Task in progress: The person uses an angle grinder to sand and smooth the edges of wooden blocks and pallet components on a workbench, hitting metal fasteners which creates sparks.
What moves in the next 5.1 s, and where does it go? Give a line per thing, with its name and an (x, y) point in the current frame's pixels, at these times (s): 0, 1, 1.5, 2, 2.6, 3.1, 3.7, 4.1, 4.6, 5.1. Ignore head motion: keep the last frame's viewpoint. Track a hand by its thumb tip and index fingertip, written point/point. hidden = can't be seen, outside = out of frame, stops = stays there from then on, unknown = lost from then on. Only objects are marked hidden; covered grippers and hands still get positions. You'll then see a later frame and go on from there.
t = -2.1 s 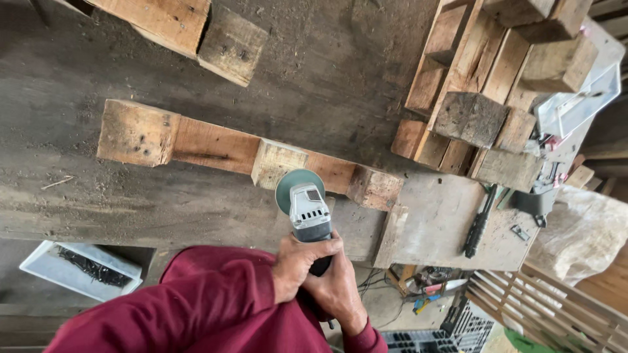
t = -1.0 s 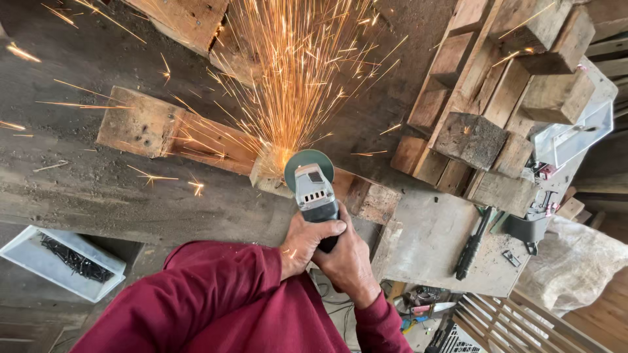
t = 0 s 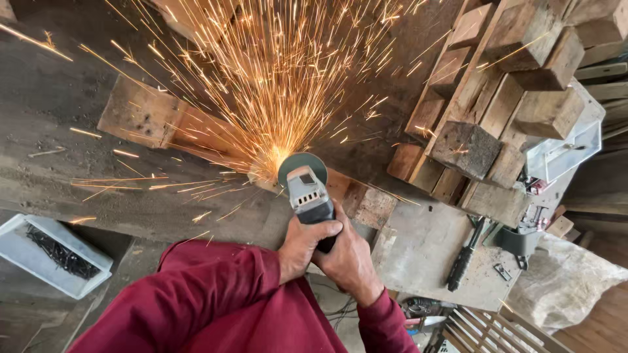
angle grinder: (313, 205) (311, 206) (315, 197) (312, 197) (316, 193) stops
left hand: (335, 228)/(334, 215) (334, 222)/(334, 211) (334, 222)/(334, 209) (334, 216)/(333, 204) (337, 214)/(338, 208) (335, 214)/(331, 203) (333, 215)/(328, 202) (333, 213)/(330, 200) (335, 215)/(334, 204) (336, 213)/(336, 202)
right hand: (310, 246)/(337, 198) (306, 248)/(333, 196) (307, 240)/(332, 194) (303, 236)/(327, 192) (304, 236)/(335, 188) (302, 236)/(330, 191) (300, 239)/(326, 191) (303, 234)/(329, 185) stops

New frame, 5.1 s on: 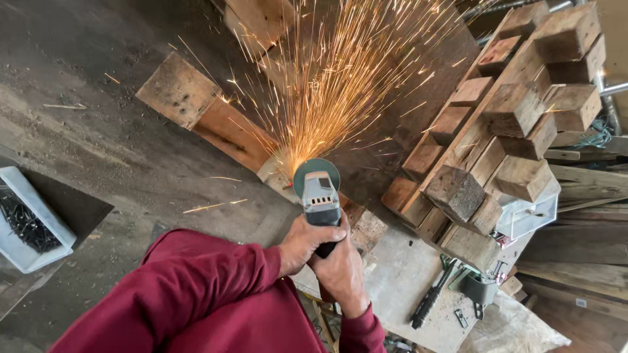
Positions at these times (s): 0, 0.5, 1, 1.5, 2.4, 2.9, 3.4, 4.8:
right hand: (305, 247)/(342, 206) (305, 247)/(338, 207) (303, 245)/(339, 204) (303, 249)/(340, 208) (308, 246)/(341, 205) (306, 244)/(335, 205) (306, 244)/(342, 205) (307, 262)/(341, 223)

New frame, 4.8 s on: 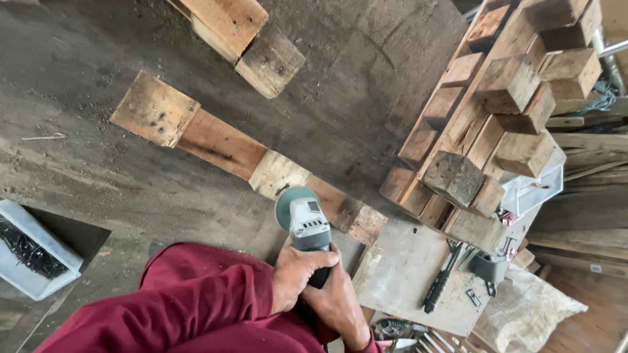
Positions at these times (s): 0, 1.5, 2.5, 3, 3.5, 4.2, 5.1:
angle grinder: (311, 233) (305, 229) (306, 224) (310, 221) (303, 219) (245, 214) (229, 191)
left hand: (334, 255)/(330, 245) (326, 253)/(327, 246) (328, 246)/(327, 233) (329, 242)/(328, 227) (324, 241)/(326, 231) (265, 245)/(267, 236) (248, 216)/(253, 213)
right hand: (297, 279)/(330, 233) (296, 272)/(328, 233) (294, 264)/(323, 217) (299, 260)/(325, 215) (298, 263)/(327, 215) (220, 265)/(269, 216) (209, 242)/(251, 206)

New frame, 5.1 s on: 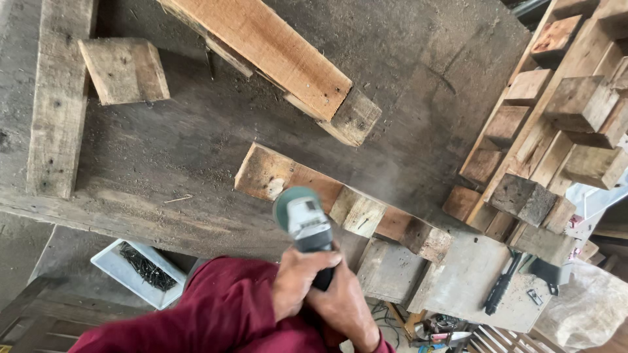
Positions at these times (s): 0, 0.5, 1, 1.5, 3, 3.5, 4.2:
angle grinder: (313, 236) (389, 259) (398, 286) (388, 284) (375, 267) (376, 265) (377, 259)
pallet plank with three wooden blocks: (339, 204) (339, 204) (343, 219) (402, 230) stops
left hand: (335, 257)/(335, 253) (304, 236)/(289, 208) (338, 210)/(321, 179) (333, 248)/(321, 248) (392, 290)/(388, 283) (390, 291)/(386, 282) (394, 284)/(392, 275)
right hand: (307, 282)/(328, 246) (367, 280)/(382, 258) (381, 309)/(388, 289) (372, 313)/(390, 283) (371, 305)/(387, 267) (369, 302)/(386, 266) (370, 296)/(391, 261)

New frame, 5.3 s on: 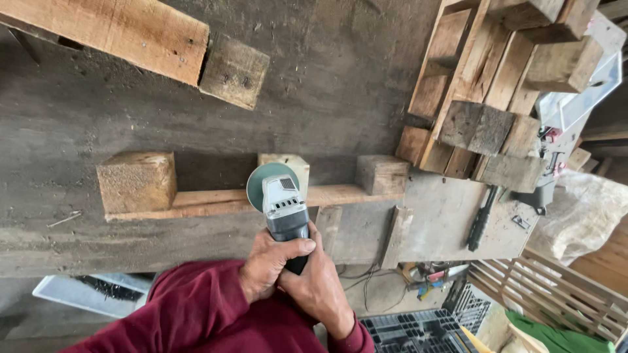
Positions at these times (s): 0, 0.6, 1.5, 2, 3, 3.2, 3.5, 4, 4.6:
angle grinder: (287, 219) (282, 231) (276, 232) (279, 236) (303, 227) (309, 222) (322, 232) (364, 228) (390, 212)
left hand: (309, 250)/(309, 242) (304, 252)/(305, 241) (298, 257)/(299, 243) (300, 263)/(301, 251) (321, 254)/(322, 242) (326, 247)/(328, 236) (338, 257)/(339, 247) (380, 252)/(378, 240) (407, 235)/(403, 229)
right hand: (280, 270)/(306, 222) (275, 277)/(301, 226) (269, 278)/(297, 227) (271, 284)/(298, 234) (292, 272)/(325, 226) (300, 268)/(330, 222) (311, 274)/(341, 231) (354, 266)/(384, 227) (386, 248)/(405, 216)

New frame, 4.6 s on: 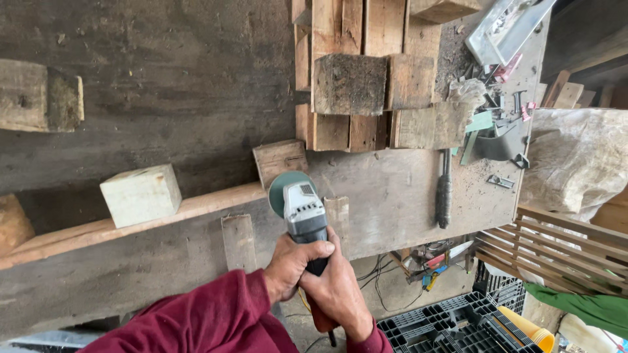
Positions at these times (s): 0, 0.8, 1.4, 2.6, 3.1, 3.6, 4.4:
angle grinder: (307, 224) (315, 208) (304, 209) (311, 211) (313, 212) (313, 213) (297, 214)
left hand: (327, 248)/(328, 240) (337, 230)/(336, 222) (326, 229)/(327, 222) (331, 236)/(331, 230) (333, 230)/(332, 223) (336, 231)/(334, 221) (319, 237)/(319, 229)
right hand: (298, 268)/(329, 225) (313, 248)/(332, 206) (303, 249)/(323, 208) (305, 252)/(318, 223) (307, 251)/(327, 217) (303, 253)/(331, 214) (299, 258)/(321, 214)

